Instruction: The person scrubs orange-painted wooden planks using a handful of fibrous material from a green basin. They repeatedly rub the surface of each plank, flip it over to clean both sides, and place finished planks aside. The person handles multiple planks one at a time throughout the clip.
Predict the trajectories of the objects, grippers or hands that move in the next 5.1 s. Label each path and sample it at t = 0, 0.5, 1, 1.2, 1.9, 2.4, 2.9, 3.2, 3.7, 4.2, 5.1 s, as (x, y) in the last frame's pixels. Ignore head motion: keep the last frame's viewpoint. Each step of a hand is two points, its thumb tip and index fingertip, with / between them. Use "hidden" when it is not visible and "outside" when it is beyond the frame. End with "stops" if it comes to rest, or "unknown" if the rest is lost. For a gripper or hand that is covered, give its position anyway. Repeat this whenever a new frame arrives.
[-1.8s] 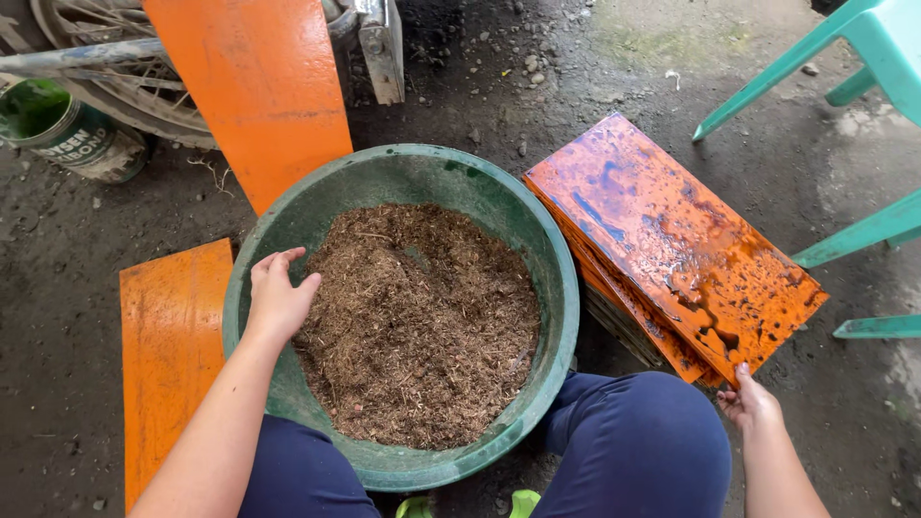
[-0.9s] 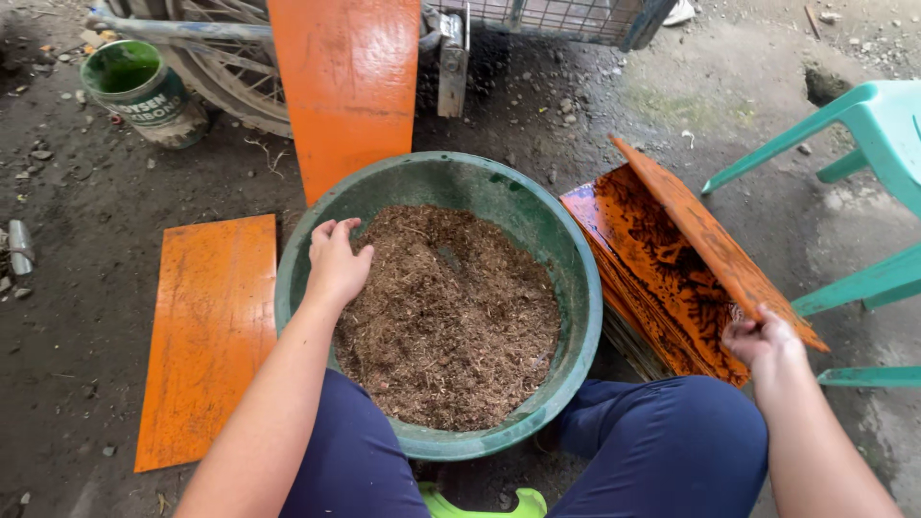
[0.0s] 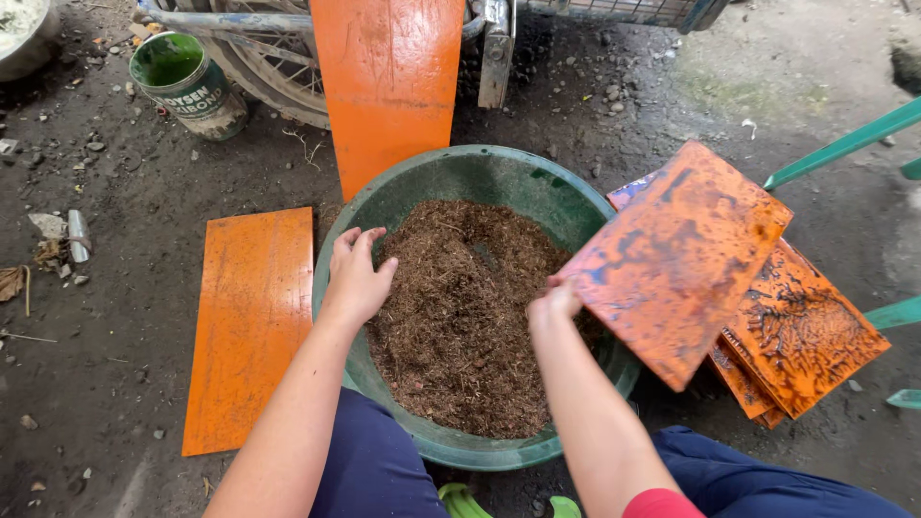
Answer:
orange wooden plank: (676, 259) (576, 266) (569, 264) (569, 262) (574, 268) (423, 272) (423, 255) (433, 245) (437, 242) (426, 239) (438, 238)
handful of brown fibrous material: hidden hidden hidden hidden hidden hidden hidden hidden (501, 395) (516, 278) (479, 280)
left hand: (393, 263)/(379, 232) (444, 294)/(421, 280) (465, 349)/(451, 349) (469, 349)/(458, 352) (448, 344)/(453, 339) (307, 304)/(292, 290) (359, 252)/(341, 247) (372, 246)/(354, 242) (379, 241)/(360, 237) (360, 232)/(356, 240) (362, 225)/(362, 231)
right hand: (586, 265)/(573, 266) (563, 298)/(561, 287) (626, 293)/(615, 297) (616, 287)/(613, 281) (602, 291)/(608, 276) (503, 307)/(495, 300) (490, 325)/(492, 339) (481, 396)/(497, 345) (495, 422)/(490, 376) (494, 295)/(502, 260) (462, 281)/(472, 281)

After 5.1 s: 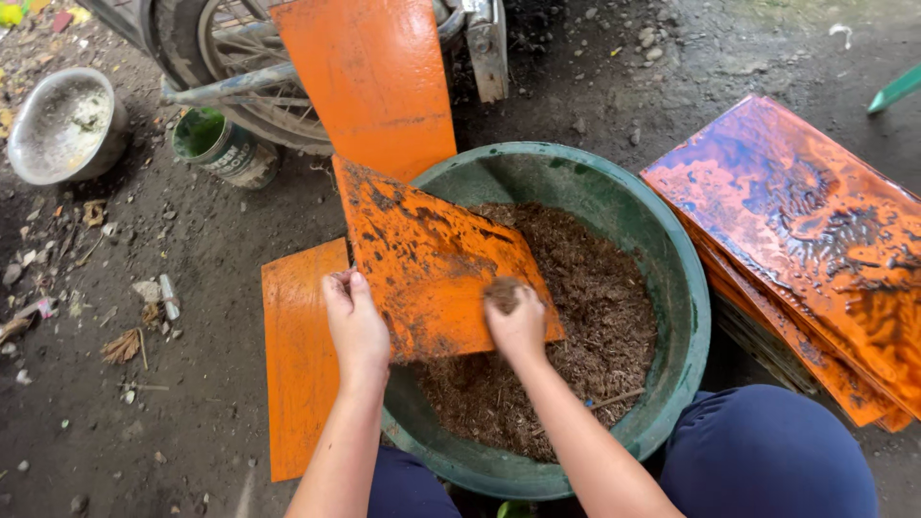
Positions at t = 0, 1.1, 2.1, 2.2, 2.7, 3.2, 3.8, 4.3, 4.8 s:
orange wooden plank: (439, 270) (440, 265) (458, 253) (447, 263) (452, 266) (429, 276) (443, 270) (425, 278) (436, 266)
handful of brown fibrous material: (504, 295) (551, 315) (419, 266) (413, 218) (382, 227) (491, 233) (402, 232) (513, 231) (592, 268)
left hand: (356, 275)/(361, 279) (379, 262)/(382, 262) (368, 263)/(377, 254) (368, 265)/(376, 257) (370, 271)/(371, 268) (386, 287)/(370, 285) (380, 279)/(363, 275) (366, 304)/(346, 300) (375, 284)/(355, 281)
right hand: (484, 301)/(497, 296) (531, 306)/(549, 304) (412, 284)/(417, 256) (405, 244)/(412, 216) (388, 223)/(385, 204) (479, 229)/(493, 215) (404, 239)/(414, 223) (506, 233)/(515, 221) (572, 301)/(572, 280)

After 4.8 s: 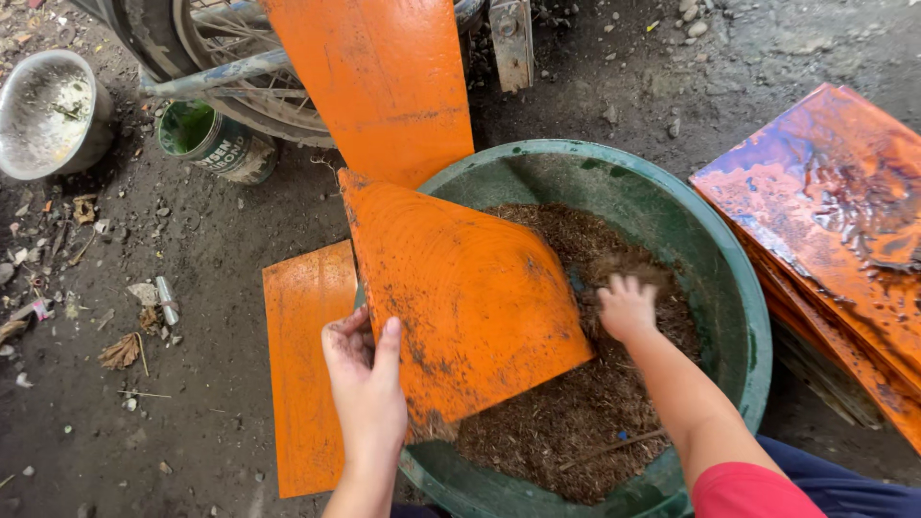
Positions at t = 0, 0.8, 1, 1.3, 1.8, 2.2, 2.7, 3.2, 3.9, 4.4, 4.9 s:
handful of brown fibrous material: (626, 276) (614, 354) (576, 295) (500, 264) (583, 309) (510, 297) (539, 272) (456, 219) (535, 341) (559, 363) (578, 379)
left hand: (389, 324)/(366, 317) (382, 292)/(365, 287) (384, 293)/(368, 287) (386, 304)/(370, 298) (382, 320)/(365, 314) (389, 302)/(374, 293) (364, 316)/(349, 313) (366, 299)/(380, 295) (376, 293)/(378, 293) (364, 289)/(356, 290) (400, 301)/(366, 268)
right hand: (602, 312)/(602, 288) (610, 372)/(609, 339) (561, 317)/(578, 276) (482, 265)/(508, 242) (567, 305)/(592, 295) (497, 306)/(524, 282) (527, 275)/(543, 261) (453, 207)/(462, 193) (522, 348)/(523, 329) (539, 422)/(558, 370) (576, 395)/(580, 359)

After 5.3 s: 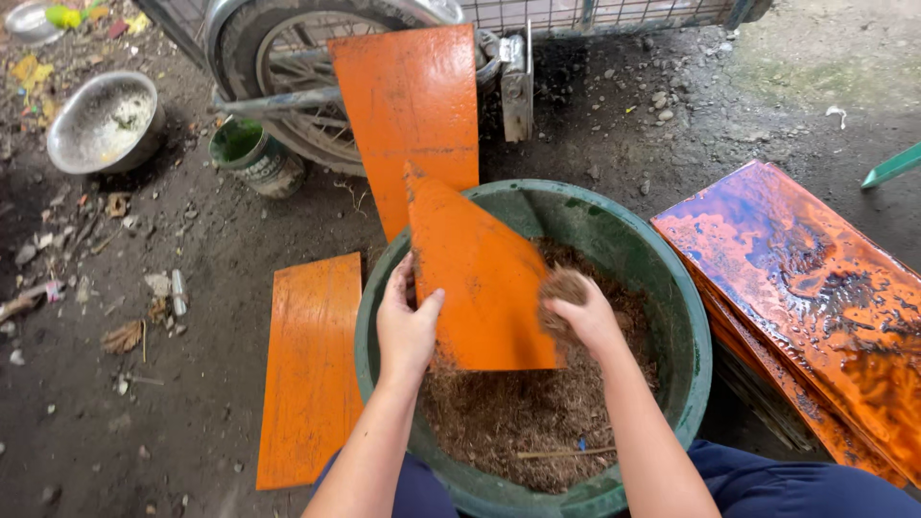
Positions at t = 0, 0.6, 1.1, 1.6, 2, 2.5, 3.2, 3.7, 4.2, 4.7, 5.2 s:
orange wooden plank: (475, 281) (509, 288) (500, 297) (476, 297) (449, 314) (472, 309) (492, 294) (482, 286) (475, 302) (489, 288) (486, 280)
handful of brown fibrous material: (561, 296) (515, 155) (568, 280) (524, 244) (572, 275) (570, 344) (570, 387) (534, 305) (576, 310) (568, 387) (570, 371)
left hand: (439, 290)/(412, 255) (482, 333)/(461, 282) (458, 343)/(435, 298) (421, 340)/(394, 297) (378, 382)/(366, 339) (413, 370)/(387, 319) (433, 339)/(409, 287) (428, 329)/(401, 281) (414, 362)/(390, 316) (437, 334)/(413, 279) (445, 291)/(418, 250)
right hand: (546, 301)/(560, 277) (507, 153)/(524, 126) (567, 262)/(571, 254) (511, 238)/(528, 222) (564, 259)/(575, 265) (561, 335)/(584, 329) (572, 400)/(577, 361) (524, 296)/(538, 280) (565, 306)/(573, 295) (552, 386)/(567, 380) (551, 387)/(551, 368)

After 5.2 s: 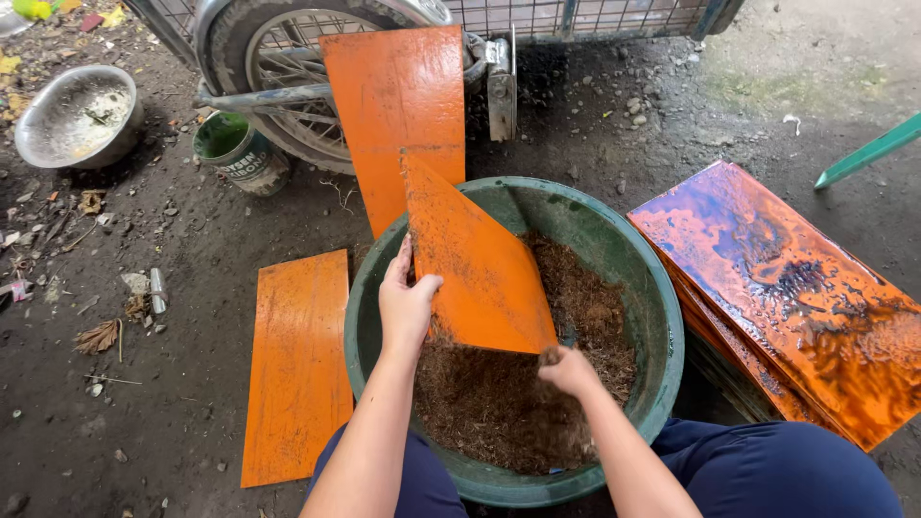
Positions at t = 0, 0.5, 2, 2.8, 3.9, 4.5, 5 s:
orange wooden plank: (475, 266) (480, 240) (564, 239) (543, 246) (504, 248) (524, 241) (531, 259)
handful of brown fibrous material: (553, 357) (502, 255) (595, 324) (612, 246) (594, 174) (621, 101) (521, 179)
left hand: (436, 277)/(409, 238) (457, 240)/(448, 217) (556, 232)/(564, 218) (544, 227)/(522, 215) (508, 149)/(495, 185) (446, 249)/(446, 221) (477, 236)/(465, 191)
right hand: (535, 372)/(535, 356) (484, 266)/(516, 229) (568, 317)/(597, 298) (588, 268)/(613, 228) (583, 165)/(588, 154) (605, 114)/(615, 97) (511, 198)/(507, 175)

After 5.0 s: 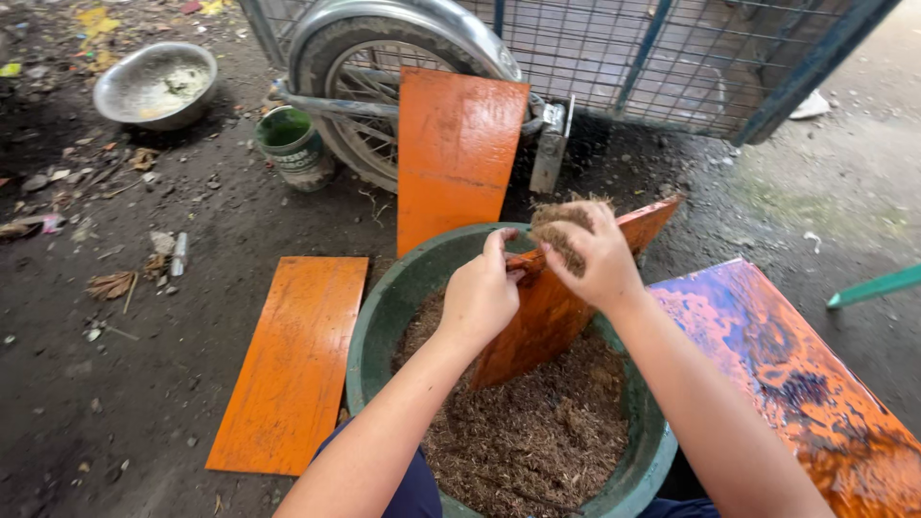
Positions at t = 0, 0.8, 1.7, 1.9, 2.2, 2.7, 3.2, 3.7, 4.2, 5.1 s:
orange wooden plank: (554, 309) (545, 268) (478, 286) (472, 293) (473, 271) (474, 285) (481, 287) (488, 297) (480, 284) (471, 302)
handful of brown fibrous material: (561, 233) (570, 364) (534, 419) (544, 370) (478, 296) (489, 222) (505, 366) (473, 252) (505, 370) (463, 215)
left hand: (508, 275)/(507, 232) (531, 194)/(504, 207) (430, 263)/(410, 264) (426, 267)/(414, 249) (418, 241)/(412, 223) (437, 263)/(430, 230) (447, 273)/(437, 238) (437, 263)/(427, 233) (426, 254)/(423, 236) (423, 262)/(416, 242)
right hand: (548, 249)/(549, 227) (555, 356)/(571, 355) (535, 432)/(546, 402) (523, 368)/(547, 349) (454, 311)/(494, 277) (468, 229)/(482, 201) (495, 347)/(505, 341) (463, 261)/(474, 235) (502, 369)/(511, 356) (450, 221)/(458, 201)

